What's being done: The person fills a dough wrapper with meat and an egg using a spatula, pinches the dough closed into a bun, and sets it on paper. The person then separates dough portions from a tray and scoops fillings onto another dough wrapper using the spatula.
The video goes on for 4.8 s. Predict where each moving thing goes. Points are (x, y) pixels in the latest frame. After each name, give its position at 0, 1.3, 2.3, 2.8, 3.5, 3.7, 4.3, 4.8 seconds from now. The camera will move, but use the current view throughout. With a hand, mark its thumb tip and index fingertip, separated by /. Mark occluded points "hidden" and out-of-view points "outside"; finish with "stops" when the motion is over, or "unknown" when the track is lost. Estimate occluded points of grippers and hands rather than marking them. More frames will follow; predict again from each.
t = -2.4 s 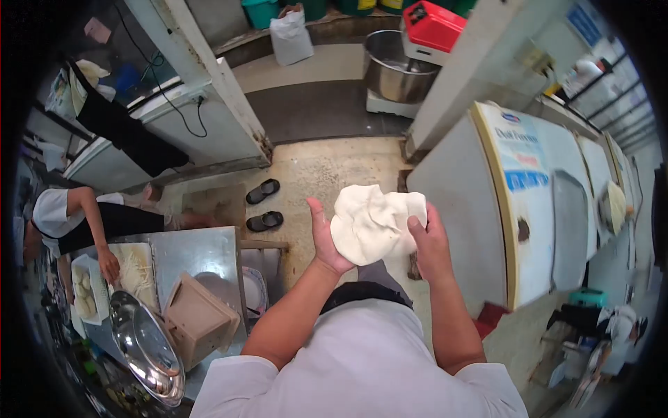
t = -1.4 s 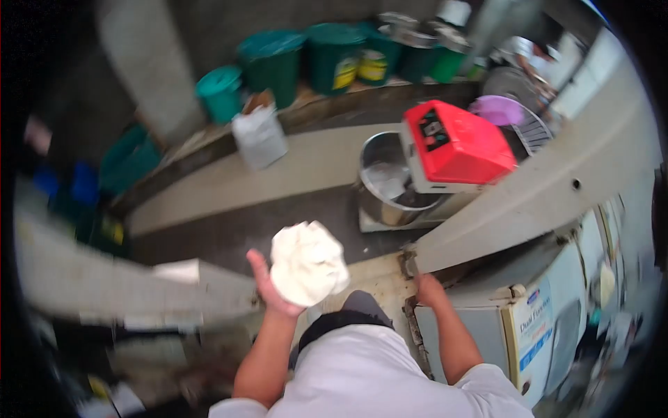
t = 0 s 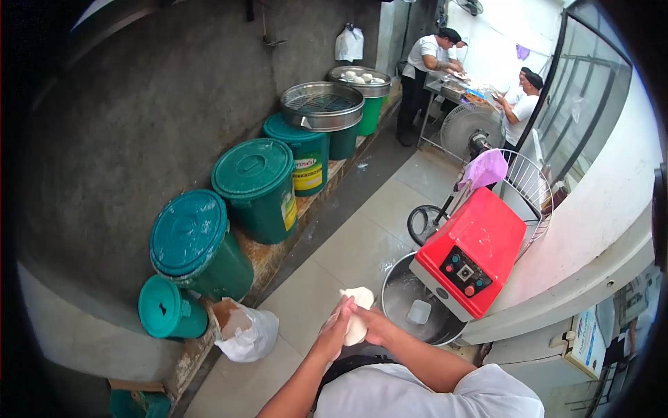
lump of white dough: (356, 313) (376, 202) (404, 160) hidden hidden hidden hidden hidden
left hand: (342, 308)/(347, 299) (350, 151)/(357, 162) (363, 144)/(367, 153) (356, 150)/(360, 159) (407, 218)/(413, 235) (443, 272)/(446, 291) (513, 377)/(507, 392) (573, 391)/(564, 407)
right hand: (351, 304)/(343, 302) (378, 196)/(379, 198) (414, 155)/(407, 154) (394, 190)/(394, 188) (398, 250)/(401, 244) (426, 306)/(428, 300) (498, 401)/(493, 402) (564, 414)/(562, 415)

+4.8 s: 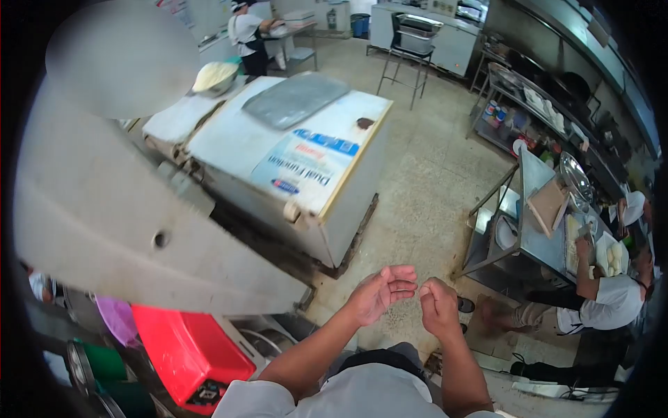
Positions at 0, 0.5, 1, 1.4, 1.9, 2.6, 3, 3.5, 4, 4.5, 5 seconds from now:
round dough wrapper: hidden hidden hidden (539, 104) (539, 104) (540, 111) (541, 111) (546, 100) (541, 95) (516, 73) (495, 67)
left hand: (383, 265)/(412, 268) (422, 144)/(443, 151) (461, 82)/(481, 90) (477, 72)/(490, 80) (503, 76)/(511, 83) (537, 99)/(535, 104) (539, 106)/(536, 110) (533, 91)/(536, 98) (530, 85)/(537, 93) (506, 67)/(512, 73) (489, 61)/(489, 64)
right hand: (425, 289)/(425, 293) (468, 159)/(469, 160) (479, 91)/(477, 86) (507, 109)/(506, 107) (517, 91)/(518, 92) (542, 112)/(544, 113) (542, 115)/(543, 116) (551, 99)/(546, 98) (546, 94)/(540, 95) (511, 71)/(510, 70) (507, 69)/(507, 69)

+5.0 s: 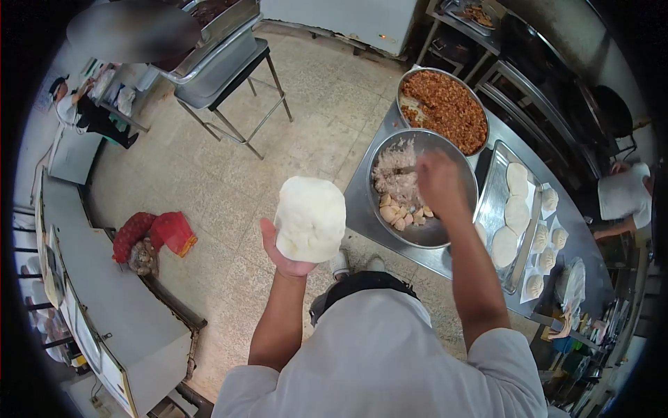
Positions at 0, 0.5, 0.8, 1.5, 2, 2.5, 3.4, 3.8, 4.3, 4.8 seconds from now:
round dough wrapper: (310, 218) (346, 217) (315, 189) (327, 112) (362, 87) (372, 62) (385, 69) (404, 56) (417, 66) (417, 58)
metal spatula: (408, 169) (436, 181) (423, 184) (440, 152) (435, 95) (427, 93) (408, 111) (431, 99) (417, 89) (413, 80)
left hand: (254, 225)/(298, 190) (298, 210)/(344, 188) (276, 169)/(320, 159) (311, 83)/(342, 94) (353, 65)/(376, 81) (368, 47)/(384, 64) (387, 59)/(397, 69) (404, 43)/(414, 56) (420, 61)/(431, 69) (414, 46)/(428, 60)
right hand: (422, 167)/(421, 163) (465, 205)/(464, 195) (441, 208)/(441, 200) (453, 175)/(453, 168) (440, 100)/(442, 98) (438, 95)/(437, 95) (410, 107)/(410, 109) (426, 97)/(431, 95) (412, 97)/(419, 91) (404, 86)/(413, 82)

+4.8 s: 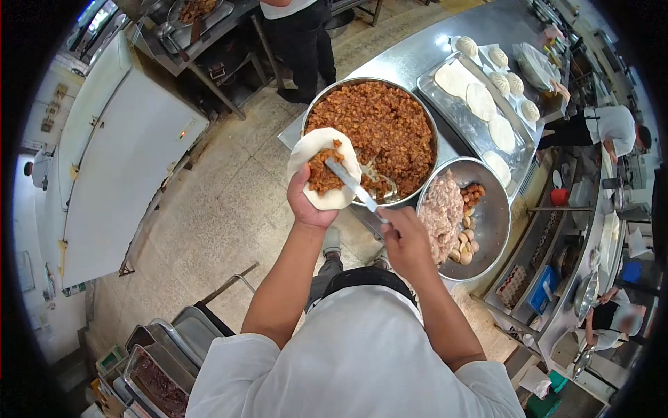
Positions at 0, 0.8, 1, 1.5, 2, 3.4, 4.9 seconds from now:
round dough wrapper: (325, 168) (288, 212) (295, 215) (299, 201) (340, 187) (390, 210) (448, 205)
metal spatula: (356, 188) (373, 202) (374, 188) (362, 194) (381, 206) (489, 234) (471, 227)
left hand: (303, 166)/(320, 144) (270, 229)/(280, 190) (284, 231)/(293, 194) (281, 201)/(297, 183) (327, 190)/(339, 163) (372, 192)/(390, 181) (445, 200)/(453, 181)
right hand: (391, 227)/(386, 211) (388, 215)/(382, 208) (392, 207)/(387, 198) (385, 207)/(377, 195) (419, 240)/(412, 226) (500, 256)/(497, 246) (482, 270)/(486, 255)

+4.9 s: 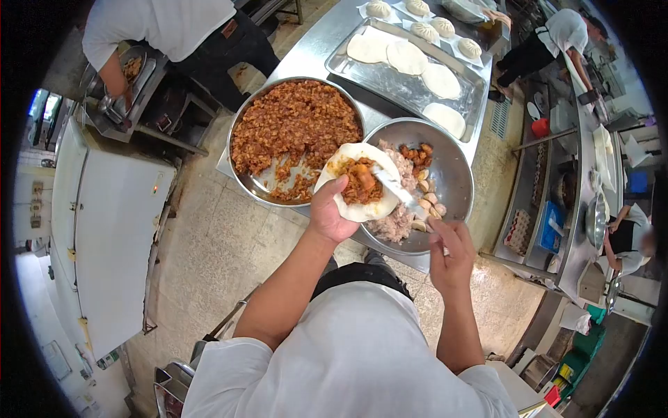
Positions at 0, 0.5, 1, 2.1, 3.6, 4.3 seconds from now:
round dough wrapper: (358, 182) (350, 190) (344, 192) (328, 217) (370, 196) (351, 186)
metal spatula: (403, 194) (388, 207) (375, 209) (409, 178) (397, 213) (397, 218)
left hand: (346, 179)/(362, 153) (333, 192)/(352, 160) (332, 188)/(348, 166) (301, 208)/(331, 192) (354, 194)/(374, 166) (313, 181)/(344, 159)
right hand: (434, 238)/(430, 221) (426, 249)/(421, 230) (415, 246)/(408, 230) (429, 205)/(424, 189) (426, 251)/(422, 233) (436, 258)/(431, 240)

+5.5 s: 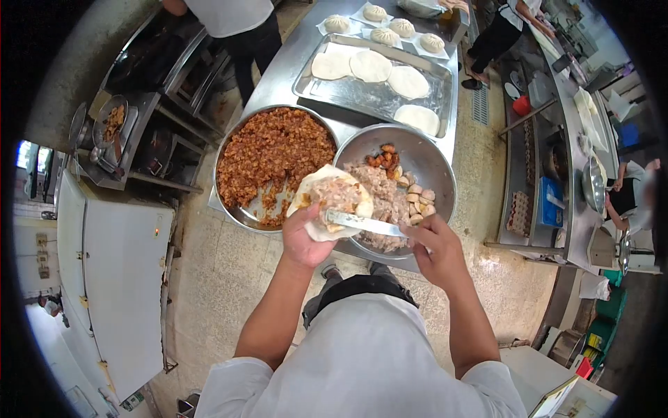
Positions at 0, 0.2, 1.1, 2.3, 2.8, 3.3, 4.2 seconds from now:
round dough wrapper: (331, 202) (292, 208) (298, 214) (363, 207) (376, 215) (372, 218) (348, 212)
metal spatula: (365, 224) (428, 210) (386, 218) (397, 225) (421, 227) (428, 248) (442, 222)
left hand: (316, 206)/(334, 179) (262, 220)/(288, 188) (267, 218)/(293, 189) (347, 206)/(364, 182) (358, 202)/(384, 188) (334, 201)/(379, 187) (330, 206)/(355, 188)
right hand: (420, 243)/(407, 231) (437, 226)/(427, 212) (413, 236)/(409, 230) (424, 261)/(422, 246) (463, 260)/(457, 244) (480, 262)/(474, 249) (458, 248)/(456, 234)

